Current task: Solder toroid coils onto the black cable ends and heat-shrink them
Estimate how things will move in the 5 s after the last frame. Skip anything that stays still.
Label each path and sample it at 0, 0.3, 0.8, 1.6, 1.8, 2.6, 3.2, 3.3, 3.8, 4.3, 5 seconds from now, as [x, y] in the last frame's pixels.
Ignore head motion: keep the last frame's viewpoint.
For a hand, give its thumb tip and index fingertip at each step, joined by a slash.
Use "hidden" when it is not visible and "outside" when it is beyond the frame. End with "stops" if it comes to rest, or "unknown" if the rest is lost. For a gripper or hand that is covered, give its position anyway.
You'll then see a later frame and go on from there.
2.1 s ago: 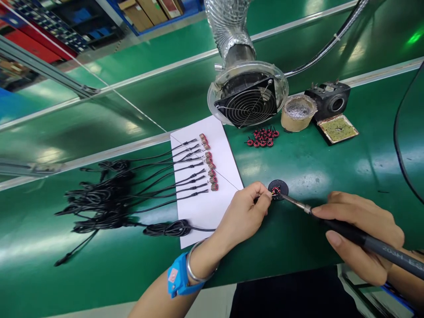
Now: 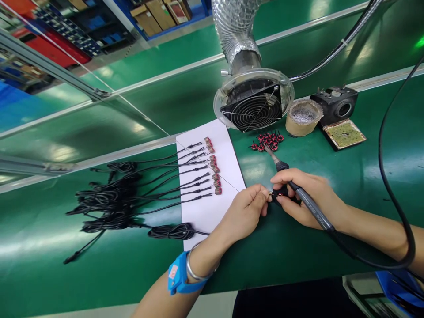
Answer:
soldering iron: [301, 194] [297, 194] [299, 197] [295, 202] [296, 204] [296, 209] [296, 210] [296, 210] [301, 201] [308, 215] [305, 214]
red toroid coil: [276, 193] [275, 195] [275, 194] [274, 197] [275, 198] [275, 201] [275, 202] [274, 202] [277, 200] hidden hidden
left hand: [269, 188]/[268, 204] [270, 191]/[269, 208] [268, 187]/[268, 203] [271, 193]/[267, 209] [271, 195]/[268, 209] [270, 200]/[269, 210] [272, 201]/[270, 211] [271, 200]/[270, 210] [274, 199]/[271, 212] stops
right hand: [283, 196]/[273, 183] [282, 194]/[270, 183] [283, 195]/[272, 186] [285, 201]/[271, 190] [285, 202]/[271, 193] [285, 206]/[269, 196] [285, 206]/[270, 198] [286, 206]/[270, 197] [287, 198]/[275, 191] [288, 206]/[277, 200] [287, 203]/[275, 200]

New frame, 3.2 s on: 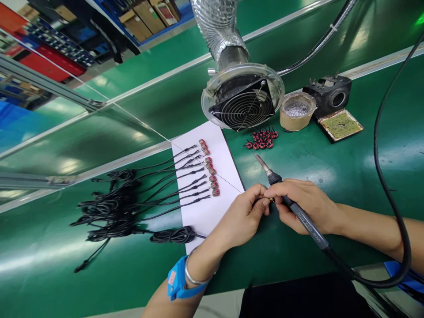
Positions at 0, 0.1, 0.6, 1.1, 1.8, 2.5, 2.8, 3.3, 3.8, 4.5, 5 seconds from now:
soldering iron: [293, 207] [293, 207] [302, 198] [308, 214] [303, 214] [322, 212] hidden hidden hidden hidden hidden
left hand: [269, 198]/[268, 209] [269, 198]/[268, 208] [272, 196]/[270, 210] [272, 199]/[273, 211] [273, 196]/[271, 211] [279, 191]/[274, 200] [276, 187]/[272, 197] [274, 188]/[271, 198] [274, 188]/[272, 199] [275, 189]/[272, 200] [277, 197]/[275, 202]
right hand: [283, 203]/[267, 197] [284, 203]/[266, 195] [284, 195]/[271, 189] [286, 203]/[272, 198] [284, 200]/[271, 198] [291, 193]/[278, 193] [338, 202]/[324, 175] [329, 194]/[321, 190] [325, 196]/[316, 192] [330, 205]/[317, 200] [328, 184]/[321, 170]

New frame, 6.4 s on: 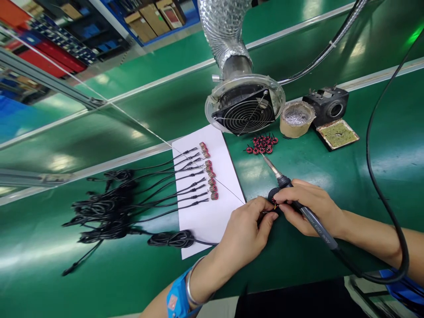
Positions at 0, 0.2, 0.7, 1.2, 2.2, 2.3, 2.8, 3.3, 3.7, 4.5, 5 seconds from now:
soldering iron: [301, 208] [320, 191] outside [365, 127] stops
solder wire: [229, 190] [229, 188] [143, 153] [134, 178] hidden hidden hidden hidden hidden hidden hidden
bundled black cable: [172, 239] [173, 239] [182, 233] [182, 233] [179, 233] [180, 230] [178, 233] [172, 238] stops
red toroid coil: [275, 205] [276, 201] [279, 199] [279, 199] [279, 198] [278, 199] [290, 204] [275, 211] [273, 215] [285, 218] [285, 215]
left hand: [273, 214]/[274, 216] [273, 216]/[270, 205] [189, 176]/[201, 174] [114, 237]/[131, 227] [261, 209]/[266, 198] [265, 214]/[271, 195] [273, 225]/[274, 198] [253, 220]/[262, 214] [252, 222]/[260, 217] [266, 225]/[273, 226] [264, 223]/[269, 221]
right hand: [284, 205]/[276, 203] [300, 184]/[290, 178] [381, 125]/[378, 112] [339, 131]/[348, 123] [284, 207]/[272, 188] [283, 206]/[268, 190] [288, 204]/[291, 203] [272, 233]/[265, 200] [280, 241]/[268, 207] [276, 219]/[286, 224] [281, 216]/[284, 218]

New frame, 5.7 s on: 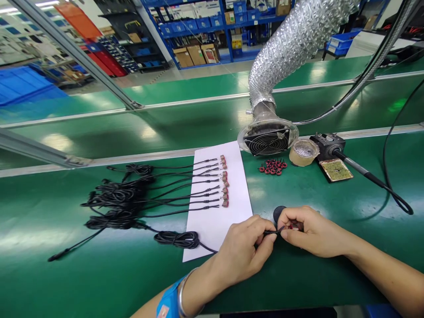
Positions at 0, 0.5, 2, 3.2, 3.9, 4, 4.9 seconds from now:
bundled black cable: [178, 238] [177, 239] [179, 238] [161, 243] [81, 229] [95, 223] [101, 220]
red toroid coil: [293, 226] [288, 226] [292, 231] [285, 220] [224, 212] stops
left hand: [271, 236]/[275, 234] [271, 234]/[274, 234] [271, 239]/[276, 238] [203, 255]/[218, 229] [55, 233]/[74, 223] [71, 225]/[92, 216] [202, 190]/[208, 191]
right hand: [281, 235]/[284, 236] [277, 230]/[282, 234] [282, 236]/[287, 239] [289, 225]/[285, 222] [219, 215]/[219, 216] [221, 211]/[220, 213] [223, 186]/[223, 190]

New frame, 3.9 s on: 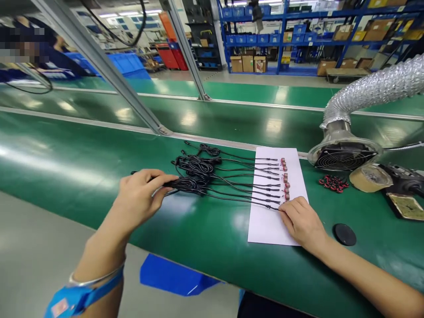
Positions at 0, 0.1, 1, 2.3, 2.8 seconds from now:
bundled black cable: [179, 185] [185, 183] [189, 183] stops
left hand: [167, 182]/[175, 179] [174, 180]/[183, 177] [264, 184]/[266, 186] [268, 191]/[268, 191] [269, 183]/[268, 186]
right hand: [281, 211]/[278, 212] [281, 209]/[278, 210] [281, 186]/[280, 190] [281, 189]/[281, 192] [281, 184]/[282, 188]

